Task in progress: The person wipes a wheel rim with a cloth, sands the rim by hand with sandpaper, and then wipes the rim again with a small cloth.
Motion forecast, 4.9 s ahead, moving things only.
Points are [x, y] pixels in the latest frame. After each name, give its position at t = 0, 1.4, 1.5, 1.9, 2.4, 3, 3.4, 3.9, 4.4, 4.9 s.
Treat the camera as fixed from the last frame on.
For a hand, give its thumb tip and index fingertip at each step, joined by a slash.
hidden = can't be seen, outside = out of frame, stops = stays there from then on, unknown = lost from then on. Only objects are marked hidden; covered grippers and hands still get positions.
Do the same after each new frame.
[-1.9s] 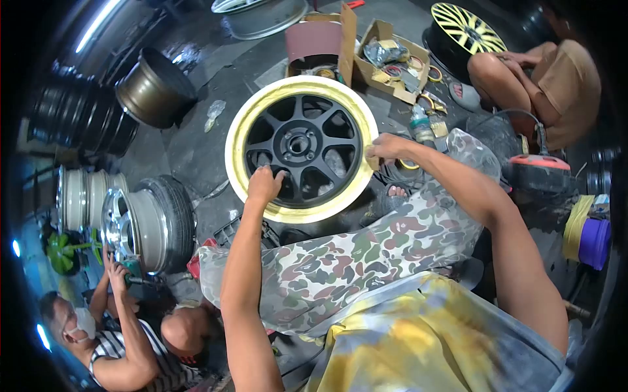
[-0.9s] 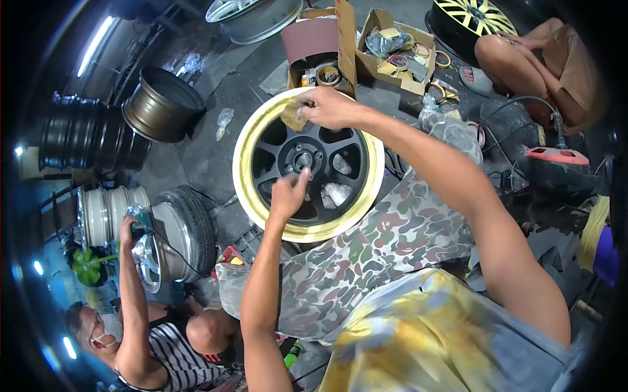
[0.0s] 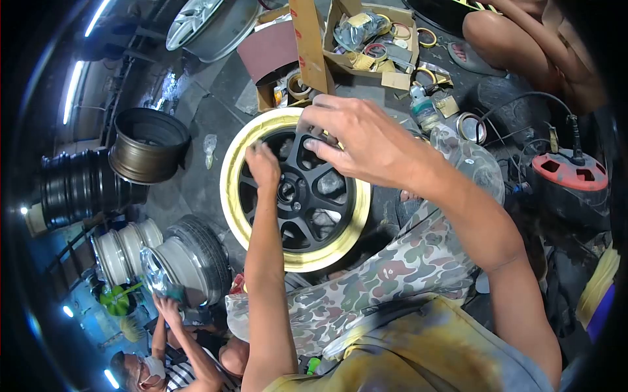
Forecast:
small folded piece of sandpaper: [257, 145] [245, 150] [253, 141] [284, 128] hidden hidden hidden hidden hidden hidden
left hand: [265, 142]/[261, 140] [253, 146]/[252, 144] [263, 137]/[263, 139] [299, 129]/[300, 128] [319, 145]/[320, 145] [335, 183]/[343, 174] [334, 238]/[343, 227] [334, 229]/[343, 220] [336, 180]/[350, 171] [285, 133]/[284, 130]
right hand: [318, 141]/[317, 124] [334, 128]/[339, 117] [329, 124]/[333, 115] [344, 122]/[348, 113] [343, 126]/[346, 117] [342, 130]/[347, 121] [352, 130]/[353, 123] [353, 135]/[357, 128] [355, 129]/[357, 122] [343, 130]/[348, 123]

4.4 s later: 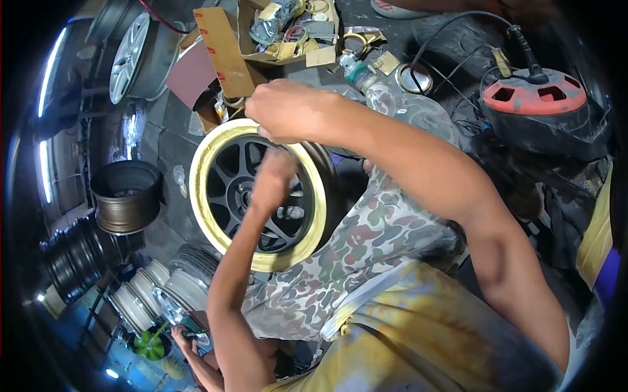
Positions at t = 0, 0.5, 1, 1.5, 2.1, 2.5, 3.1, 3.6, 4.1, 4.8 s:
small folded piece of sandpaper: hidden hidden hidden hidden hidden [222, 208] [261, 200] [257, 218] [257, 214] [264, 212]
left hand: [287, 171]/[296, 158] [231, 144]/[231, 141] [256, 141]/[256, 139] [286, 165]/[289, 156] [290, 249]/[295, 240] [209, 206]/[221, 204] [306, 220]/[299, 218] [309, 231]/[305, 221] [286, 271]/[288, 265] [273, 223]/[249, 212]
right hand: [269, 125]/[271, 117] [260, 129]/[264, 121] [259, 138]/[263, 131] [261, 137]/[261, 130] [271, 143]/[274, 136] [243, 198]/[244, 173] [270, 196]/[262, 197] [265, 215]/[256, 216] [269, 215]/[253, 212] [270, 217]/[265, 211]

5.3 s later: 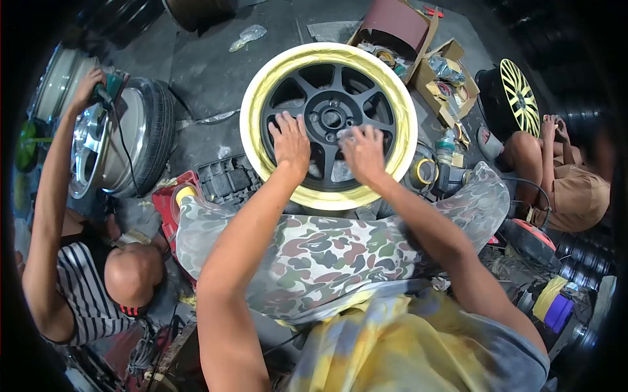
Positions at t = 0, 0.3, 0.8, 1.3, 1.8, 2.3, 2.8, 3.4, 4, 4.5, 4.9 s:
small folded piece of sandpaper: [344, 137] [359, 126] [355, 134] [364, 117] [334, 91] [298, 114] [353, 136] [356, 107] [415, 147] [387, 170] [403, 97]
left hand: [302, 142]/[298, 113] [299, 149]/[299, 149] [289, 115]/[281, 114] [254, 113]/[232, 108] [253, 115]/[240, 130] [253, 116]/[240, 131] [254, 115]/[241, 130] [255, 117]/[243, 131] [295, 109]/[285, 113] [311, 126]/[298, 139] [359, 146]/[353, 157]
right hand: [341, 145]/[340, 135] [360, 135]/[358, 128] [356, 147]/[355, 132] [366, 130]/[364, 115] [333, 104]/[333, 88] [311, 124]/[301, 110] [363, 147]/[355, 137] [362, 122]/[363, 118] [422, 132]/[414, 135] [391, 155]/[387, 160] [413, 89]/[410, 87]

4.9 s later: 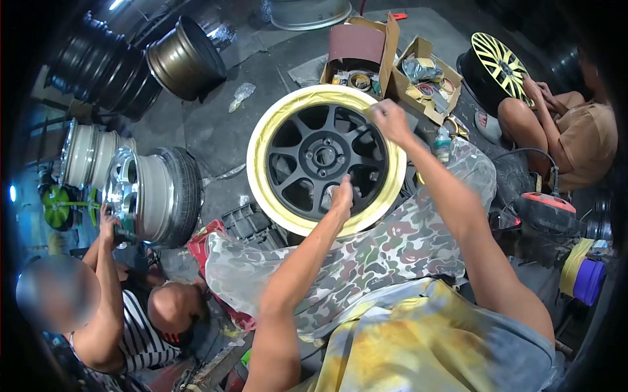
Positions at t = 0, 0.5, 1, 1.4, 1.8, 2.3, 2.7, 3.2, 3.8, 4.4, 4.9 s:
small folded piece of sandpaper: [372, 114] [323, 181] [301, 161] [299, 161] [300, 154] [297, 152] [340, 137] [366, 127] [348, 131] [333, 116] [330, 108]
left hand: [348, 170]/[349, 181] [234, 131]/[234, 135] [224, 156]/[220, 156] [227, 161]/[224, 160] [235, 164]/[231, 162] [240, 164]/[236, 162] [236, 167]/[232, 165] [243, 168]/[239, 166] [238, 162]/[232, 163] [251, 155]/[243, 163] [252, 156]/[249, 167]
right hand: [377, 103]/[377, 102] [334, 188]/[324, 180] [304, 175]/[297, 160] [303, 170]/[301, 169] [306, 168]/[296, 156] [305, 163]/[297, 148] [349, 147]/[340, 135] [364, 132]/[365, 125] [353, 143]/[349, 130] [335, 125]/[332, 118] [329, 115]/[327, 109]

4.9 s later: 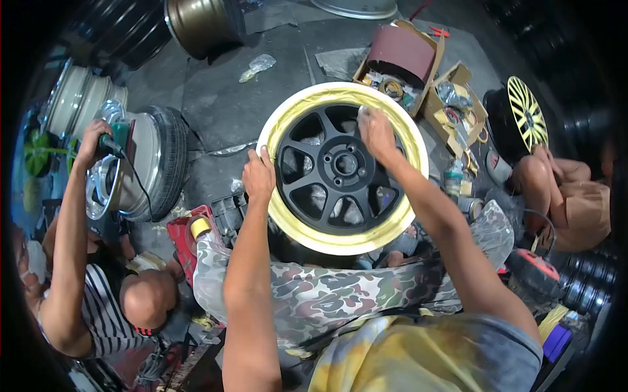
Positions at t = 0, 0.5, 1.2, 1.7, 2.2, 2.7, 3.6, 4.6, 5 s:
small folded piece of sandpaper: [364, 114] [317, 110] [314, 110] [301, 120] [281, 143] [316, 141] [310, 173] [368, 217] [365, 220]
left hand: [264, 145]/[256, 154] [264, 145]/[256, 157] [264, 144]/[257, 157] [265, 145]/[258, 157] [266, 145]/[257, 156] [265, 145]/[257, 157] [289, 154]/[256, 153] [285, 158]/[255, 152] [284, 158]/[256, 152]
right hand: [361, 121]/[360, 113] [316, 117]/[313, 112] [315, 120]/[313, 109] [303, 127]/[299, 120] [290, 153]/[280, 144] [322, 157]/[313, 146] [321, 189]/[309, 175] [384, 227]/[368, 217] [378, 228]/[364, 219]

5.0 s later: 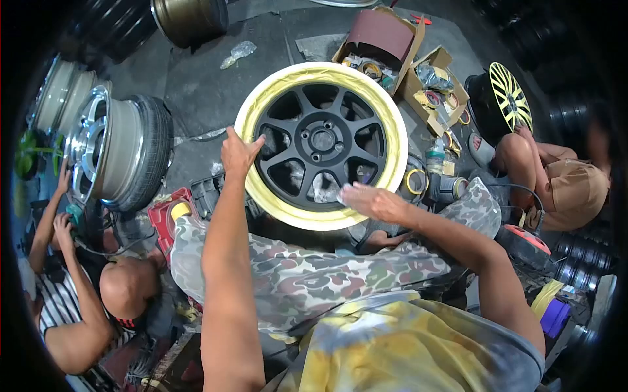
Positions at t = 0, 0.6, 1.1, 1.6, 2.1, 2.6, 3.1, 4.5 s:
small folded piece of sandpaper: [345, 195] [307, 159] [319, 165] [342, 152] [333, 156] [305, 146] [303, 142] [306, 139]
right hand: [359, 203]/[345, 194] [305, 172]/[305, 162] [322, 166]/[323, 164] [343, 148]/[344, 147] [330, 158]/[332, 151] [309, 153]/[307, 147] [315, 150]/[307, 139] [307, 146]/[302, 141]

